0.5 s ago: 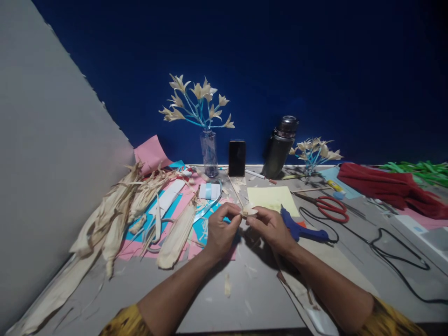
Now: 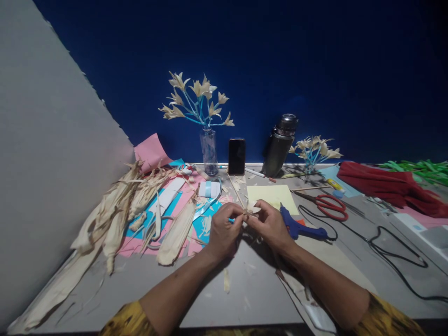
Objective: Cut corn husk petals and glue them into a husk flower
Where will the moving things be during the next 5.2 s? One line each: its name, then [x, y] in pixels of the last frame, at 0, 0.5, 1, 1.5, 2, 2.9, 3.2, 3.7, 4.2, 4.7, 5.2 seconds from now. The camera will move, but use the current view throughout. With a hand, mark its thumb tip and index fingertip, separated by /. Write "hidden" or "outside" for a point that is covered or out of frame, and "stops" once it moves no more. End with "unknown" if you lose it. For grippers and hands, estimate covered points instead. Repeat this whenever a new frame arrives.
left hand: [242, 215]/[243, 220] [246, 217]/[245, 217] [246, 217]/[243, 217] [246, 214]/[240, 214] [250, 216]/[244, 218] [246, 219]/[247, 221] [244, 218]/[244, 220] [246, 217]/[244, 222] [241, 220]/[245, 228] [248, 216]/[249, 225] [251, 219]/[245, 223]
right hand: [243, 218]/[252, 215] [247, 215]/[253, 216] [251, 214]/[250, 217] [252, 215]/[249, 211] [254, 213]/[250, 216] [254, 214]/[251, 219] [252, 216]/[251, 216] [256, 219]/[250, 218] [253, 216]/[251, 221] stops

